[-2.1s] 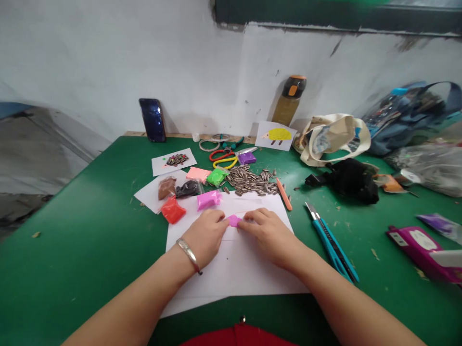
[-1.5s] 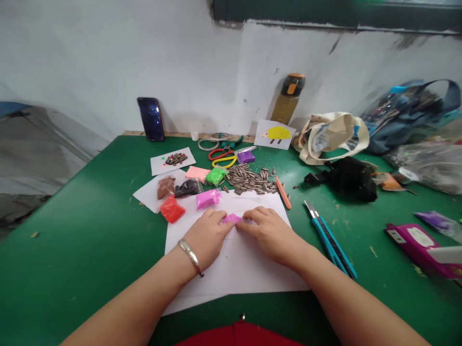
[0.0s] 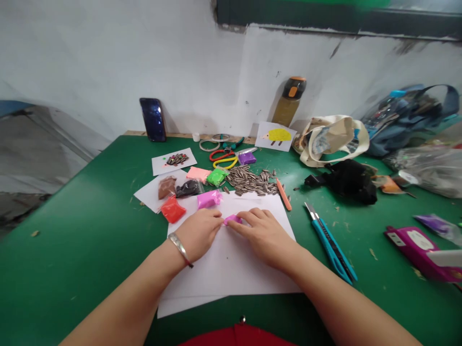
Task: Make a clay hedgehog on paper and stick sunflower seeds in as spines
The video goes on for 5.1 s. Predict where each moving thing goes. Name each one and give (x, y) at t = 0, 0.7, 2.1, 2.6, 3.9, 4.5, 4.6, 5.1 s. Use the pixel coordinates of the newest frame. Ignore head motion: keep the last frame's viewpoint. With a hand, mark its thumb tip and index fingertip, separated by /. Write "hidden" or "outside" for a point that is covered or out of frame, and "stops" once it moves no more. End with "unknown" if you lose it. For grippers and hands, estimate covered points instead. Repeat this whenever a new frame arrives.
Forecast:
bag of pink clay: (209, 199) (210, 198) (223, 203) (225, 202) (224, 201) (216, 199) stops
left hand: (221, 223)/(226, 228) (206, 205)/(208, 189) (219, 208)/(223, 195) (222, 206)/(226, 194) (222, 205)/(224, 195) (218, 203)/(216, 190) (219, 205)/(218, 193) (225, 211)/(232, 203)
right hand: (248, 232)/(229, 224) (250, 220)/(236, 216) (235, 201)/(236, 207) (239, 201)/(233, 198) (238, 206)/(244, 206) (248, 195)/(248, 190) (248, 201)/(247, 196) (242, 216)/(240, 218)

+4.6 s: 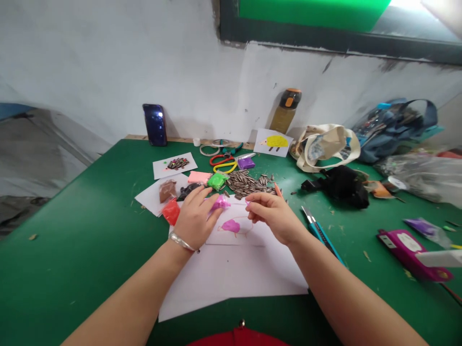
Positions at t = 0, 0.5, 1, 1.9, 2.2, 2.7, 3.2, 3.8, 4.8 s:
left hand: (221, 208)/(220, 196) (227, 214)/(234, 206) (233, 226)/(237, 223) (238, 230)/(238, 224) (237, 230)/(238, 225) (226, 218)/(231, 212) (224, 215)/(231, 208) (238, 229)/(239, 222) (235, 227)/(236, 222)
right hand: (249, 205)/(247, 200) (243, 219)/(241, 221) (248, 222)/(238, 223) (248, 228)/(238, 223) (252, 227)/(240, 223) stops

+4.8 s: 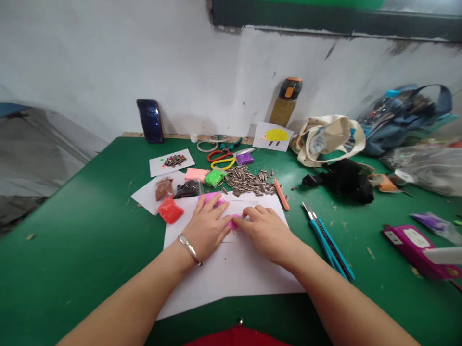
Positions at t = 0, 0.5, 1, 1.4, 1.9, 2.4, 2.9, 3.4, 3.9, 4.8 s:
left hand: (231, 225)/(233, 220) (230, 223)/(231, 219) (231, 224)/(232, 218) (234, 227)/(236, 219) (226, 222)/(231, 212) (221, 217)/(225, 205) (217, 213)/(222, 200) (215, 212)/(220, 199) (217, 213)/(221, 199) (213, 212)/(222, 200)
right hand: (249, 228)/(235, 221) (249, 227)/(234, 222) (255, 228)/(236, 222) (256, 232)/(237, 227) (256, 236)/(237, 229) (255, 236)/(235, 228) (257, 236)/(235, 227) (257, 236)/(231, 228) (247, 235)/(226, 225) (242, 231)/(223, 222)

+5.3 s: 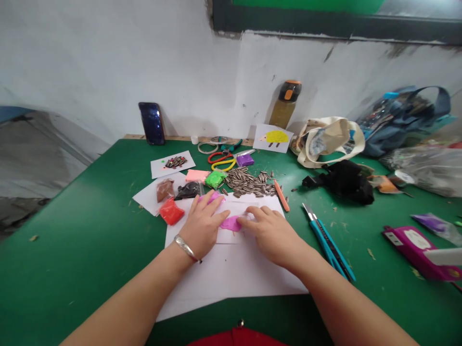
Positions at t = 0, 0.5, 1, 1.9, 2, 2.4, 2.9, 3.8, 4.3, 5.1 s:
left hand: (216, 219)/(230, 213) (219, 226)/(233, 220) (216, 221)/(228, 213) (214, 217)/(226, 207) (214, 215)/(225, 206) (214, 215)/(225, 204) (213, 213)/(223, 202) (223, 220)/(227, 207) (223, 220)/(227, 207) unknown
right hand: (260, 230)/(239, 220) (262, 233)/(241, 228) (262, 236)/(241, 230) (261, 238)/(240, 235) (262, 236)/(239, 229) (260, 237)/(244, 238) (259, 237)/(238, 233) (252, 238)/(232, 230) (253, 238)/(231, 232) (264, 233)/(240, 232)

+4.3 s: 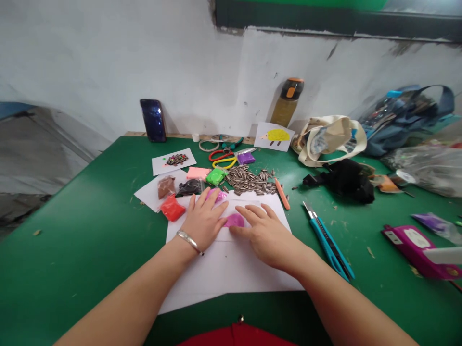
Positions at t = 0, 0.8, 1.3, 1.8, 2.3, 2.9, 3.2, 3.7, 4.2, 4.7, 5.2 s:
bag of pink clay: (214, 195) (214, 195) (214, 195) (214, 195) (214, 195) (214, 195) (214, 195) (215, 193) (230, 205) (243, 204) (245, 201)
right hand: (253, 235)/(231, 229) (264, 231)/(240, 229) (262, 232)/(238, 229) (259, 232)/(235, 229) (258, 227)/(236, 224) (261, 224)/(240, 218) (260, 223)/(239, 216) (259, 215)/(242, 208) (253, 207)/(245, 195) (255, 203)/(253, 205) (249, 201)/(242, 202)

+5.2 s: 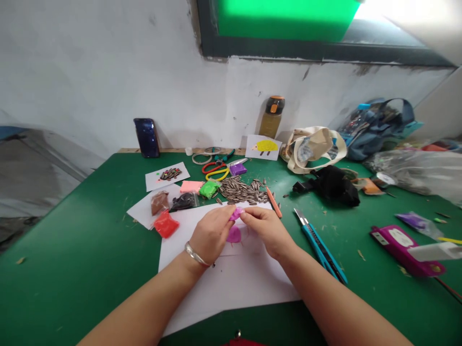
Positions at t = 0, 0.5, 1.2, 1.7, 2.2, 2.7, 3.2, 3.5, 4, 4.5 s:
bag of pink clay: (236, 214) (236, 218) (226, 207) (224, 207) (222, 207) (221, 208) (218, 206) (220, 210) (215, 211) (215, 211)
small pinch of pink clay: hidden hidden (246, 211) (243, 226) hidden hidden hidden hidden hidden hidden
left hand: (233, 220)/(238, 208) (233, 225)/(243, 212) (223, 213)/(228, 203) (222, 212)/(225, 203) (222, 212)/(223, 201) (222, 212)/(224, 201) (219, 209)/(219, 199) (223, 217)/(230, 207) (221, 223)/(231, 217) (236, 236)/(239, 233)
right hand: (241, 213)/(235, 214) (241, 217)/(241, 218) (246, 215)/(246, 215) (245, 225)/(241, 230) (242, 227)/(243, 228) (243, 225)/(238, 226) (246, 230)/(236, 232) (245, 229)/(236, 229) unknown

